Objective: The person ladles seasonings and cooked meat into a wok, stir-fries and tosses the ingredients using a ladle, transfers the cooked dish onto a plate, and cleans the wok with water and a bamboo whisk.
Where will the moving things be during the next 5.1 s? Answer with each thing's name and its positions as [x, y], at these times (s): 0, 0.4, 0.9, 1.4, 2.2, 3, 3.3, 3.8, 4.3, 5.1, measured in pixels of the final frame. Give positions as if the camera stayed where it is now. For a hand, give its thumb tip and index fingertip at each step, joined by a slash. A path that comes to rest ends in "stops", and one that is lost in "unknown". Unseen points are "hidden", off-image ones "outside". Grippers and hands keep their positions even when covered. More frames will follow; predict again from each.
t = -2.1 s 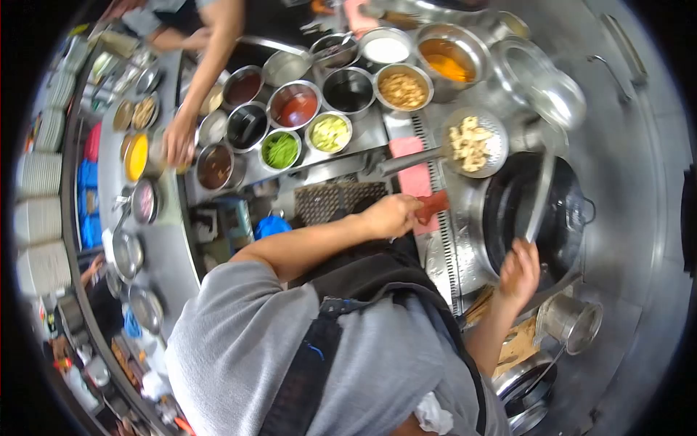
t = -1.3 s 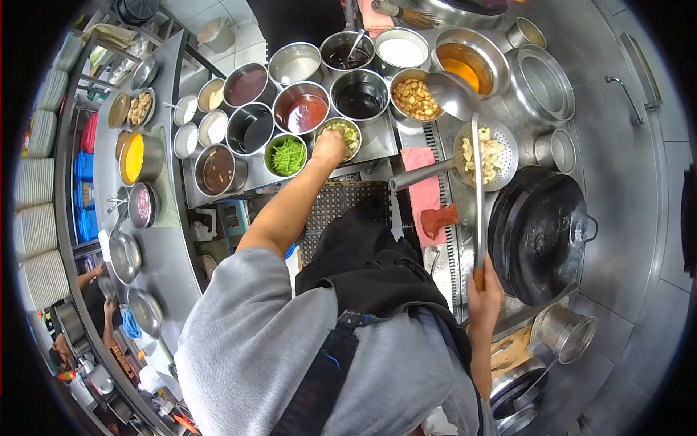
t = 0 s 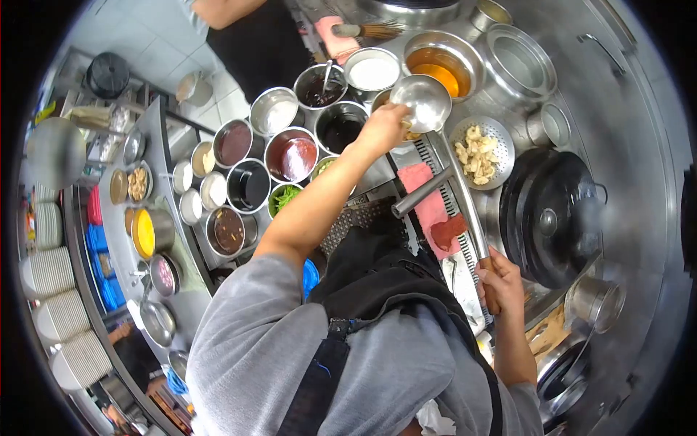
long steel ladle with wooden grip: [455, 172] [524, 237] [562, 275] [555, 285] hidden hidden hidden hidden [552, 308] [564, 268]
perforated steel skimmer: [475, 157] [475, 157] [490, 171] [411, 253] [222, 353] [174, 383] [163, 364] [163, 365] [286, 287] [469, 161]
pinch of chopped scallion pieces: [405, 113] [508, 157] [549, 224] stops
batch of pale fried food strips: [476, 154] [476, 154] [494, 170] [416, 255] [218, 352] [184, 366] stops
left hand: [402, 118]/[407, 113] [422, 160]/[413, 152] [435, 226]/[436, 220] [374, 351]/[374, 328] [266, 417]/[264, 404] [220, 405]/[209, 392] [224, 403]/[214, 386] [228, 404]/[219, 387] [289, 397]/[287, 373] [424, 208]/[418, 212]
right hand: [480, 269]/[481, 243] [503, 339]/[507, 314] [522, 329]/[537, 319] [529, 327]/[540, 319] [379, 335]/[373, 326] [380, 341]/[376, 330] [384, 341]/[380, 331] [409, 331]/[411, 321] [524, 336]/[535, 330] [529, 314]/[537, 310]

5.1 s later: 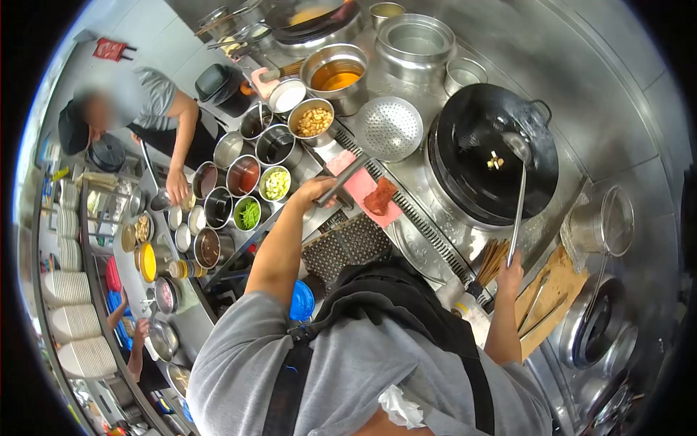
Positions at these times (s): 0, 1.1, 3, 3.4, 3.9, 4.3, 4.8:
long steel ladle with wooden grip: [523, 191] [421, 127] [411, 173] [410, 170] [391, 161] [316, 173] [308, 173]
left hand: [336, 177]/[337, 184] [278, 263]/[281, 262] [300, 285]/[301, 289] [263, 324]/[264, 322] [141, 294]/[141, 291] [137, 270]/[140, 272] [127, 263]/[125, 261]
right hand: [505, 255]/[514, 249] [409, 200]/[414, 197] [417, 228]/[420, 221] [418, 224]/[423, 223] [389, 211]/[395, 206] [313, 203]/[320, 199] [302, 204]/[310, 200]

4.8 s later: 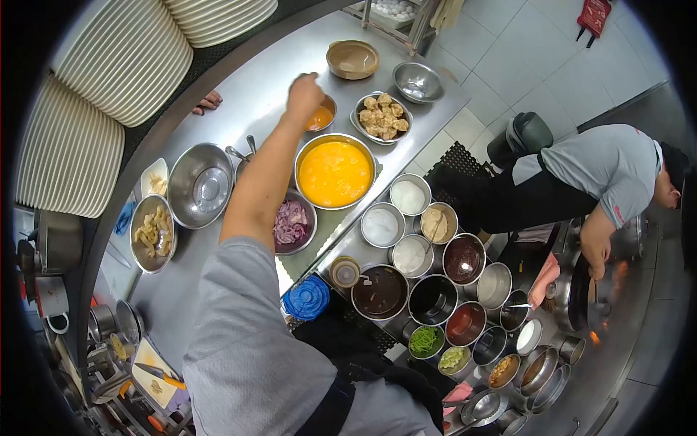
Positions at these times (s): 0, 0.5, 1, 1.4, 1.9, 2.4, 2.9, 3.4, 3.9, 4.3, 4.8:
long steel ladle with wooden grip: [463, 402] [462, 401] [465, 402] [464, 402] [466, 419] [467, 435] outside [474, 349] [466, 328] [472, 324] [468, 320]
steel bowl of fried meat chunks: [382, 118] [382, 118] [381, 117] [381, 94] [250, 138] [178, 320] [175, 331] stops
left hand: [315, 86]/[315, 77] [360, 110]/[357, 111] [363, 115]/[365, 115] [358, 92]/[361, 92] [219, 149]/[221, 147] [166, 325]/[168, 324] [150, 318]/[148, 316] [286, 290]/[288, 279] [294, 277]/[289, 266] stops
right hand: [436, 395]/[438, 396] [434, 395]/[435, 396] [430, 396]/[430, 397] [428, 399]/[428, 400] [431, 414]/[431, 414] outside outside [443, 389]/[459, 374] [438, 376]/[454, 361] [447, 376]/[466, 360] [440, 373]/[460, 356]

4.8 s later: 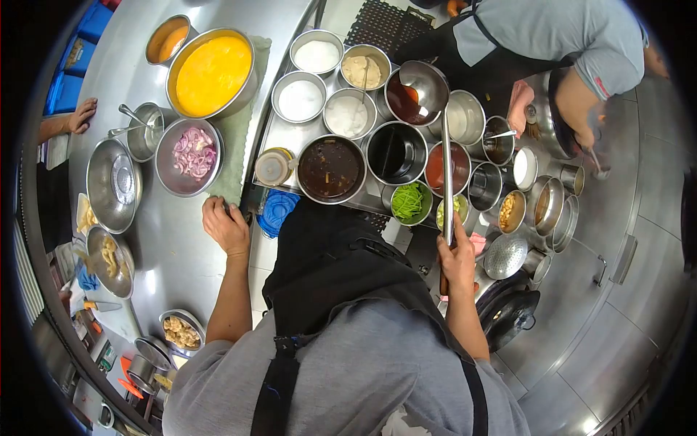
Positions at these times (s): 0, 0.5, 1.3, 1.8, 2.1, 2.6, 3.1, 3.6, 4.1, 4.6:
right hand: [441, 238]/[455, 210] [456, 235]/[471, 207] [443, 239]/[456, 212] [440, 241]/[453, 214] [448, 243]/[461, 216] [445, 237]/[458, 211] [449, 228]/[455, 201] [453, 238]/[464, 211] [444, 237]/[456, 210] [450, 234]/[453, 212]

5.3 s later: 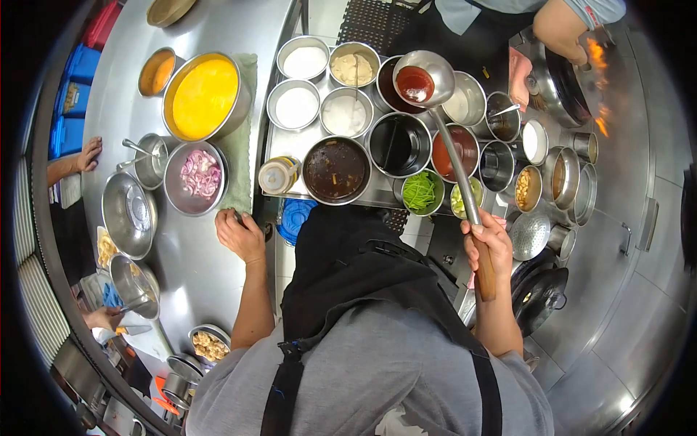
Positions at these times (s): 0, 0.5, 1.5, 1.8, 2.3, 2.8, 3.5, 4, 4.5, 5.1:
long steel ladle with wooden grip: [452, 155] [455, 152] [532, 354] [520, 352] [518, 343] [565, 311] [594, 260] [598, 250] [560, 341] [539, 364]
left hand: [244, 211]/[232, 207] [245, 213]/[234, 208] [258, 217]/[245, 214] [324, 239]/[315, 235] [389, 237]/[383, 230] [381, 244]/[376, 239] [381, 223]/[379, 224] [367, 229]/[362, 227] [388, 229]/[385, 228] [409, 241]/[407, 238]
right hand: [479, 224]/[470, 201] [481, 226]/[468, 203] [509, 381]/[511, 367] [503, 362]/[507, 354] [484, 358]/[485, 357] [540, 331]/[546, 329] [573, 285]/[581, 282] [596, 258]/[594, 259] [553, 343]/[550, 343] [517, 371]/[520, 371]

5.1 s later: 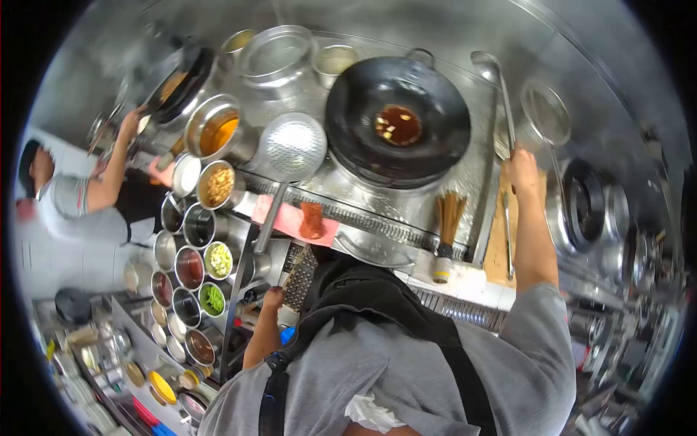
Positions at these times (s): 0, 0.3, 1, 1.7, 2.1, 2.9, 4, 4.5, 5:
long steel ladle with wooden grip: [506, 104] [374, 27] [276, 40] [501, 120] [494, 180] [281, 40] [192, 173] [180, 197] [196, 194]
left hand: [284, 293]/[285, 291] [273, 301]/[274, 302] [263, 322]/[263, 322] [292, 316]/[292, 315] [292, 287]/[293, 285] [261, 319]/[263, 319] [188, 196]/[194, 197] [181, 196]/[184, 197] [183, 196]/[186, 193]
right hand: [510, 157]/[514, 147] [404, 76]/[406, 63] [283, 39]/[289, 40] [505, 143]/[507, 145] [491, 244]/[499, 225] [297, 49]/[299, 51] [217, 199]/[223, 188] [206, 230]/[203, 208] [231, 222]/[213, 200]

